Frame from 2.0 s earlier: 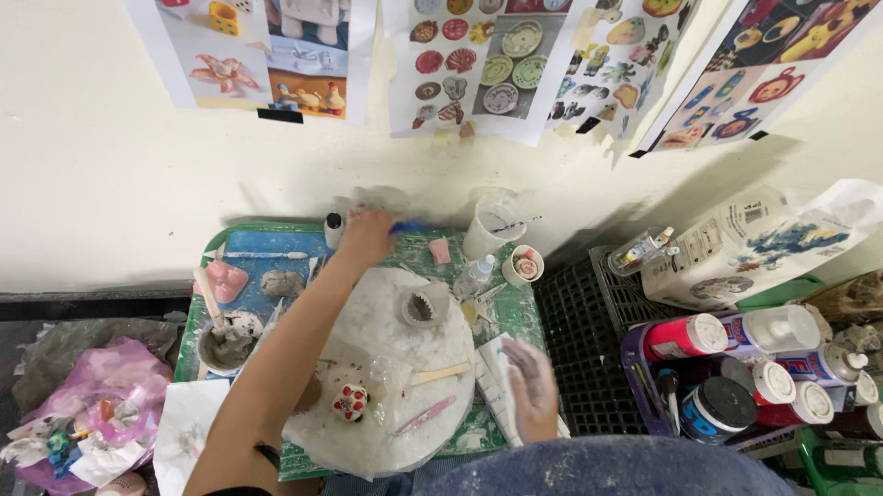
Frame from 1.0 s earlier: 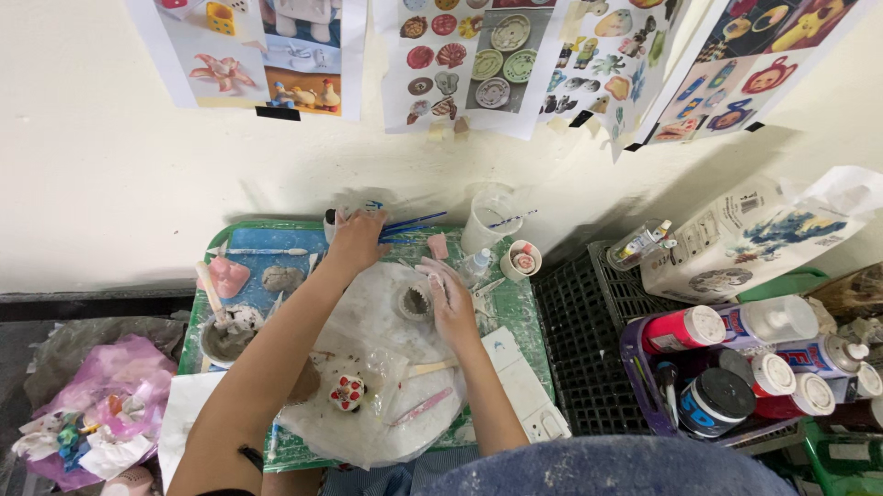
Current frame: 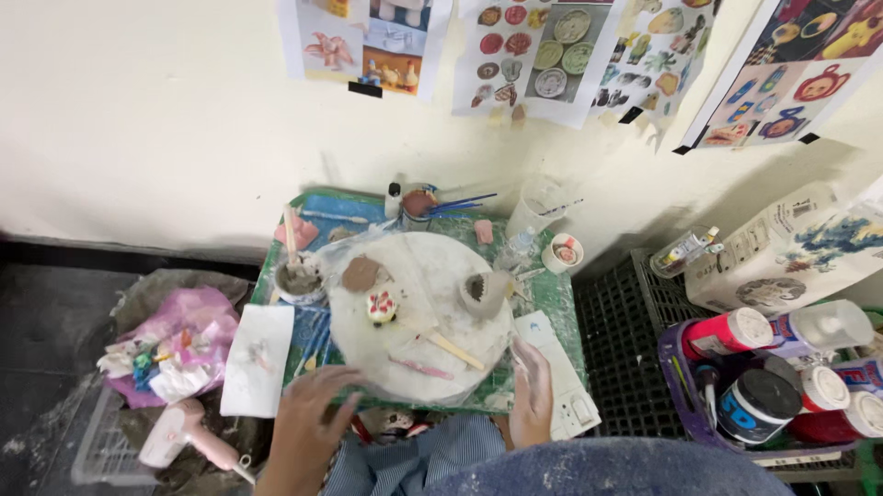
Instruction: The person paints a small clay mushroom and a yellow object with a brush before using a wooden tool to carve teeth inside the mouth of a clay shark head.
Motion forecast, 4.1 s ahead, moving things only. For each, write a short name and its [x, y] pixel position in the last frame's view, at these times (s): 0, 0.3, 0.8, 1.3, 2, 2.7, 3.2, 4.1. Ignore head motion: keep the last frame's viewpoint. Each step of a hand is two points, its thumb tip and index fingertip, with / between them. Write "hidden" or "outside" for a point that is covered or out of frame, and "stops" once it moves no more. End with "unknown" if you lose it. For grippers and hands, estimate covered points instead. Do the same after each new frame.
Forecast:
clear plastic sheet: [373, 293] [381, 268] [395, 263] [391, 269] [373, 292] [376, 278] [376, 277] [373, 268]
brown clay mushroom: [362, 274] [373, 248] [401, 239] [397, 243] [357, 271] [364, 253] stops
yellow clay object with red spots: [381, 306] [378, 281] [389, 269] [388, 276] [381, 305] [378, 290] [378, 292] [372, 286]
gray clay shark head: [484, 292] [482, 303] [478, 325] [479, 324] [488, 282] stops
wooden clay knife: [455, 350] [432, 345] [417, 350] [422, 355] [456, 340] hidden hidden hidden
pink carving tool: [422, 368] [395, 350] [380, 341] [380, 341] [427, 363] [405, 352] stops
left hand: [353, 398]/[354, 383] [390, 406]/[387, 376] [369, 388]/[360, 358] [375, 393]/[368, 368] [332, 371]/[324, 354] [327, 281]/[327, 273] [330, 281]/[329, 281] [336, 260]/[331, 258]
right hand: [523, 364]/[520, 341] [522, 383]/[523, 363] [492, 392]/[493, 369] [489, 393]/[496, 371] [476, 357]/[482, 339] [423, 314]/[433, 293] [424, 309]/[433, 285] [413, 259]/[418, 232]

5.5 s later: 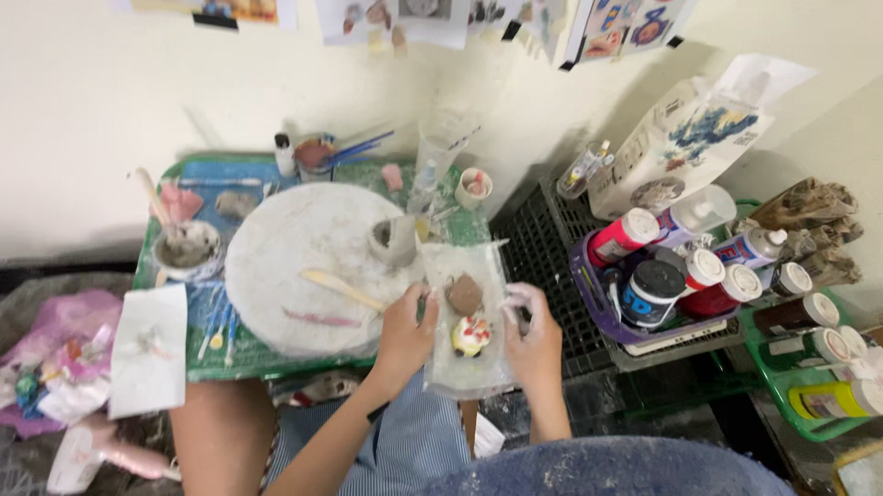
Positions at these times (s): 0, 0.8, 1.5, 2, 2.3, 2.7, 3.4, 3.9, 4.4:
gray clay shark head: [393, 240] [393, 240] [393, 240] [387, 251] [386, 252] [388, 254] [384, 258] [385, 265] [384, 269]
wooden clay knife: [344, 289] [344, 289] [344, 289] [344, 289] [344, 289] [344, 289] [327, 298] [325, 300] [321, 300]
pink carving tool: [322, 318] [322, 318] [322, 318] [322, 318] [322, 318] [322, 318] [280, 314] [274, 310] [269, 305]
left hand: [435, 295]/[430, 297] [442, 308]/[438, 295] [434, 318]/[437, 303] [391, 254]/[382, 233] [395, 249]/[389, 231] [394, 260]/[389, 234] [393, 267]/[382, 235] [385, 277]/[377, 238] [395, 273]/[385, 237]
right hand: [505, 307]/[514, 284] [508, 309]/[514, 293] [494, 296]/[487, 271] [425, 262]/[422, 224] [417, 265]/[405, 224] [420, 268]/[410, 226] [419, 278]/[408, 238] [421, 283]/[408, 246] [422, 292]/[409, 254]

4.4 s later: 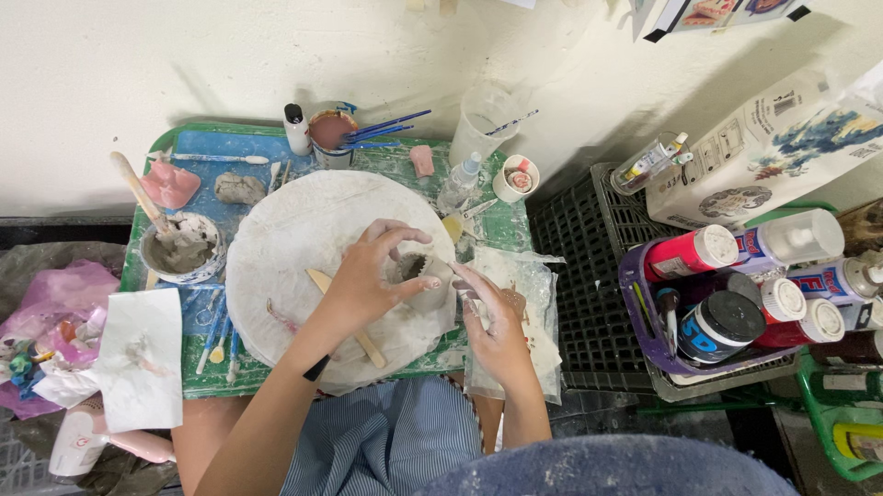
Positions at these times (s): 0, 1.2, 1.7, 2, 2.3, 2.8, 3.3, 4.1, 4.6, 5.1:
gray clay shark head: [422, 277] [423, 287] [415, 306] [413, 309] [413, 309] [428, 279] [422, 234] [385, 203] stops
wooden clay knife: [349, 318] [338, 317] [326, 296] [324, 296] [324, 296] [348, 313] [375, 305] [382, 290] stops
pink carving tool: [288, 321] [284, 317] [282, 307] [281, 312] [281, 312] [302, 335] [364, 344] [285, 292] [307, 290] [296, 284]
left hand: [437, 288]/[427, 243] [409, 315]/[398, 265] [389, 348]/[372, 311] [386, 351]/[368, 315] [386, 350]/[367, 314] [403, 361]/[388, 331] [325, 350]/[315, 316] [250, 324]/[241, 309] [289, 329]/[275, 305] [253, 329]/[243, 313]
right hand: [465, 308]/[454, 264] [458, 312]/[450, 275] [425, 331]/[440, 298] [420, 344]/[439, 299] [423, 345]/[446, 296] [435, 317]/[467, 281] [430, 305]/[442, 285] [427, 280]/[429, 267] [382, 285]/[382, 270] [389, 292]/[394, 272]

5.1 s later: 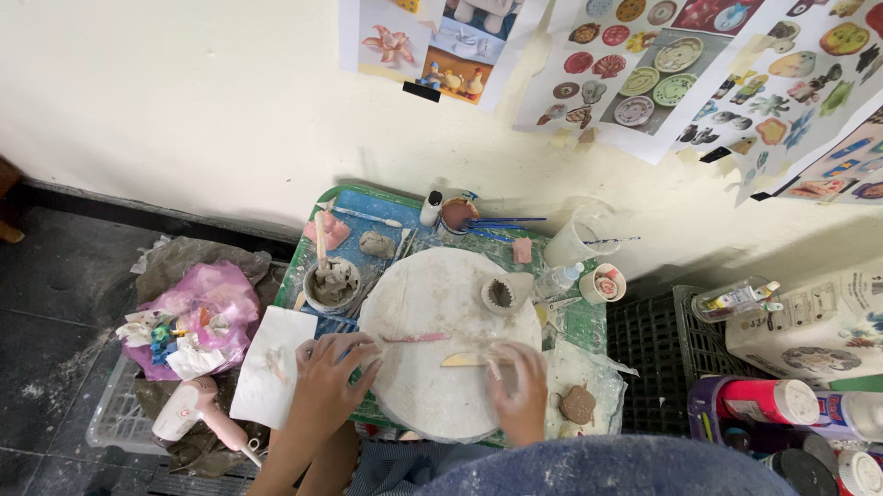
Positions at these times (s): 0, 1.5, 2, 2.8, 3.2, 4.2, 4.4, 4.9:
pink carving tool: [415, 338] [552, 345] [543, 350] [554, 336] [559, 333] [545, 355] [543, 354] [536, 349]
left hand: [376, 366]/[373, 351] [505, 292]/[516, 268] stops
right hand: [485, 366]/[495, 349] [538, 337]/[544, 329] [531, 344]/[533, 330] [531, 332]/[531, 329] [533, 330]/[533, 327] [524, 342]/[538, 336] [523, 339]/[535, 331] [521, 334]/[530, 325]

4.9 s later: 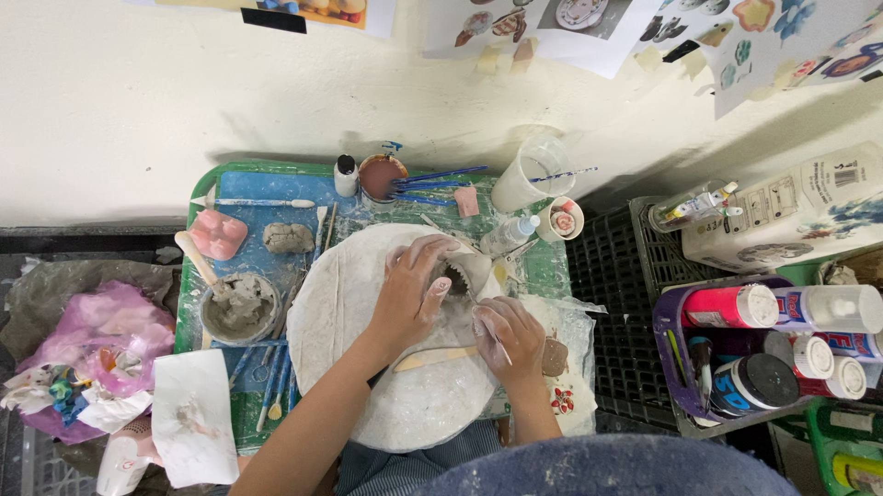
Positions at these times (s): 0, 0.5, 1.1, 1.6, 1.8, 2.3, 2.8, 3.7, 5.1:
pink carving tool: [494, 336] [515, 351] [504, 343] [488, 342] stops
right hand: [475, 313]/[482, 306] [486, 318]/[496, 316] [489, 322]/[500, 321] [477, 319]/[488, 313] stops

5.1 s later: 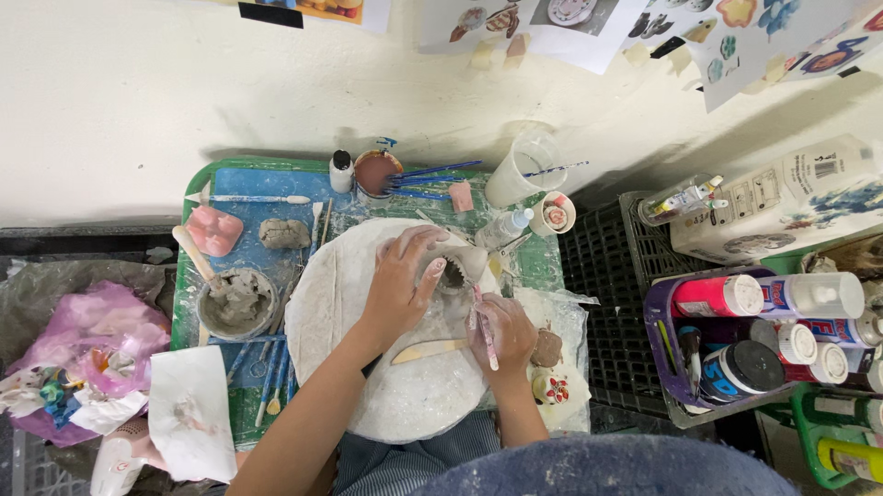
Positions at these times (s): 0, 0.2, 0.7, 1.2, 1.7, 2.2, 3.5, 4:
pink carving tool: [486, 328] [489, 331] [511, 336] [509, 335] [508, 335] [489, 337] [478, 333] [481, 333]
left hand: [441, 264]/[443, 237] [449, 271]/[446, 241] [463, 293]/[451, 276] [461, 295]/[451, 278] [461, 289]/[452, 272] [458, 292]/[449, 273] stops
right hand: [473, 308]/[484, 303] [475, 310]/[486, 307] [495, 317]/[512, 314] [491, 316]/[509, 313] [489, 316]/[506, 313] [473, 315]/[487, 313] [468, 312]/[480, 307] [469, 310]/[482, 307]

